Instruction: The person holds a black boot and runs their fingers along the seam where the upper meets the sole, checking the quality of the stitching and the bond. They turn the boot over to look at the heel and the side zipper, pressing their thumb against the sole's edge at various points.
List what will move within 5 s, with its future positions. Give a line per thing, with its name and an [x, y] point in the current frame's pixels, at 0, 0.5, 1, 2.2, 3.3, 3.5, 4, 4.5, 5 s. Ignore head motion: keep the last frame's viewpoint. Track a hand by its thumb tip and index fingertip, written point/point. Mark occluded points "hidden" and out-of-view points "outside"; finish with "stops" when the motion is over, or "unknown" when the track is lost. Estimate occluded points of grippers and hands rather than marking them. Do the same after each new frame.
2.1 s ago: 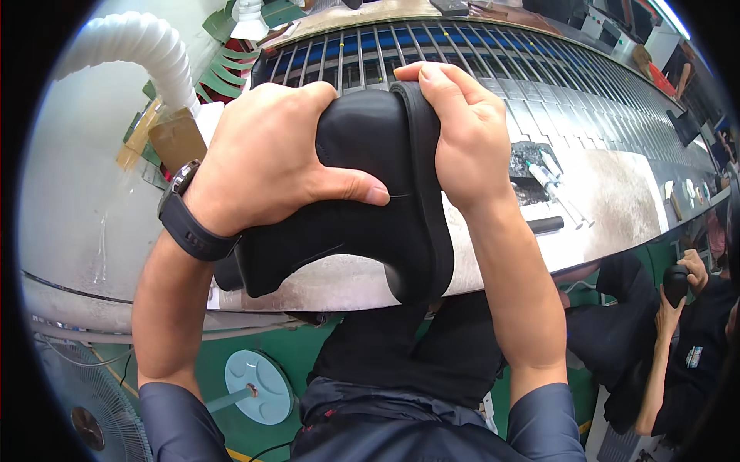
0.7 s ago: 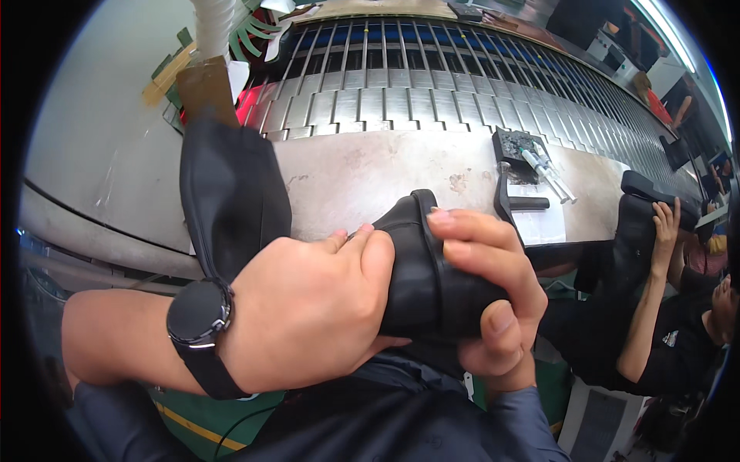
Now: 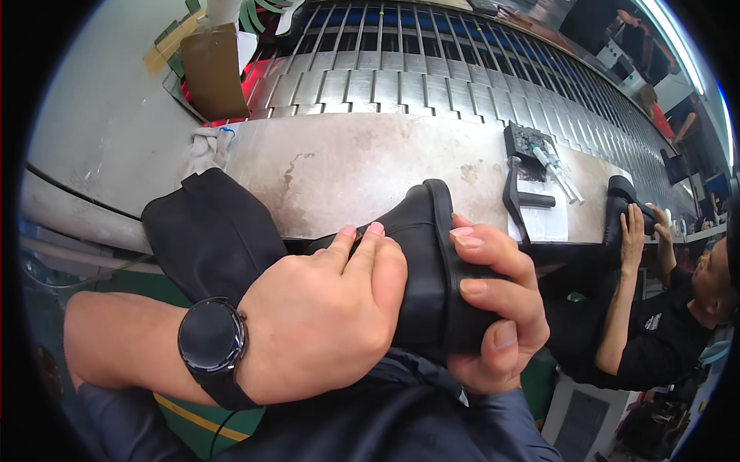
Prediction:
tall black zippered boot: [405, 266] [366, 179] [347, 201] [363, 205] [361, 195] [364, 190] [364, 194] [362, 216] [362, 217]
left hand: [369, 311]/[384, 237] [377, 213]/[405, 184] [424, 304]/[395, 221] [413, 286]/[418, 250] [439, 245]/[419, 148] [438, 237]/[425, 158] [440, 217]/[422, 159] [424, 184]/[405, 170] [427, 187]/[407, 171]
right hand: [492, 327]/[464, 283] [389, 270]/[416, 223] [446, 256]/[438, 219] [449, 227]/[441, 198] [452, 225]/[484, 141] [436, 213]/[482, 137] [471, 97]/[465, 109] [430, 225]/[448, 258] [439, 224]/[443, 256]

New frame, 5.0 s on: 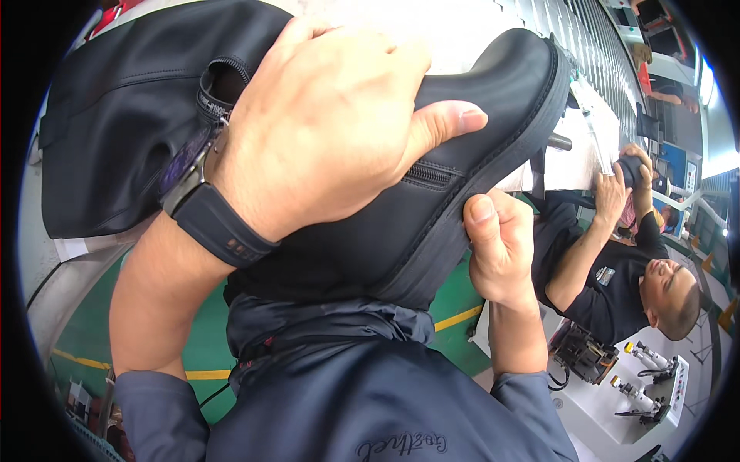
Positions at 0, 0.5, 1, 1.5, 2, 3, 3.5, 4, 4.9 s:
tall black zippered boot: [312, 162] [315, 125] [655, 339] hidden outside [438, 67] [451, 102] [366, 300] [347, 294]
left hand: [457, 120]/[411, 72] [399, 232]/[414, 103] unknown
right hand: [471, 197]/[453, 227] [407, 274]/[467, 213] [616, 388]/[685, 167] unknown

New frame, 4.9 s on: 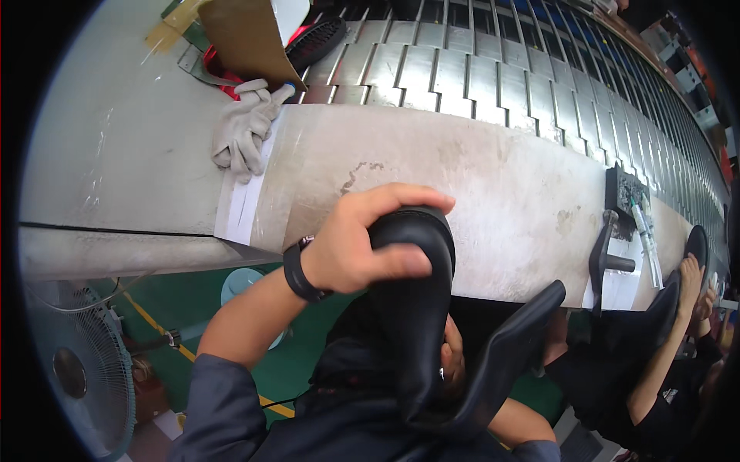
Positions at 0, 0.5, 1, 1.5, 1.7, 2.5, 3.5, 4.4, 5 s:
tall black zippered boot: [425, 346] [417, 339] [443, 322] [425, 358] [438, 372] [472, 415] [569, 133] [581, 57] [581, 57]
light grey work gloves: [246, 129] [246, 129] [246, 129] [246, 129] [246, 129] [246, 129] [260, 145] [244, 187] [244, 187]
left hand: [415, 240]/[435, 191] [399, 183]/[442, 200] [369, 157]/[413, 214] [384, 242]/[380, 199] [403, 264]/[412, 215] [483, 328]/[486, 265] [276, 175]/[268, 146] [418, 349]/[428, 331] [438, 354]/[445, 327]
right hand: [435, 355]/[437, 326] [430, 352]/[441, 338] [409, 361]/[427, 331] [408, 359]/[404, 336] [450, 314]/[442, 303] [517, 327]/[476, 318] [648, 29]/[624, 42] [402, 252]/[410, 198] [341, 356]/[311, 323]

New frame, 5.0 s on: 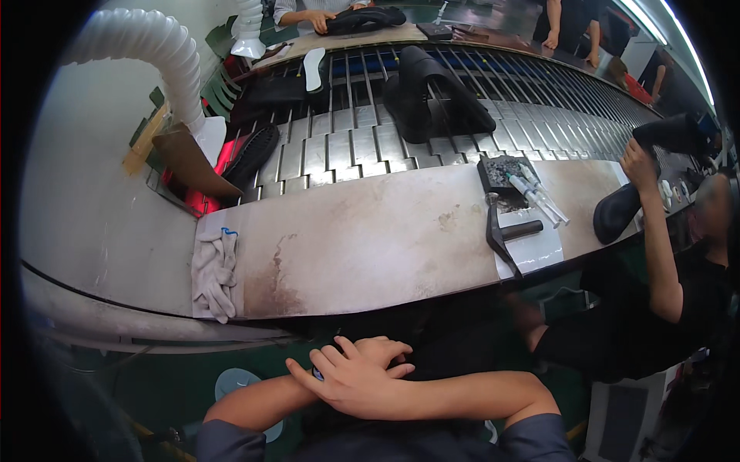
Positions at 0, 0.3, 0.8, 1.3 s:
black treaded rubber sole: [251, 157] [251, 157] [256, 149] [408, 133]
left hand: [409, 369]/[408, 347] [366, 276]/[367, 249] [261, 166]/[235, 151] [397, 189]/[355, 120]
right hand: [322, 388]/[286, 359] [389, 279]/[395, 236] [415, 241]/[419, 231] [452, 207]/[453, 167]

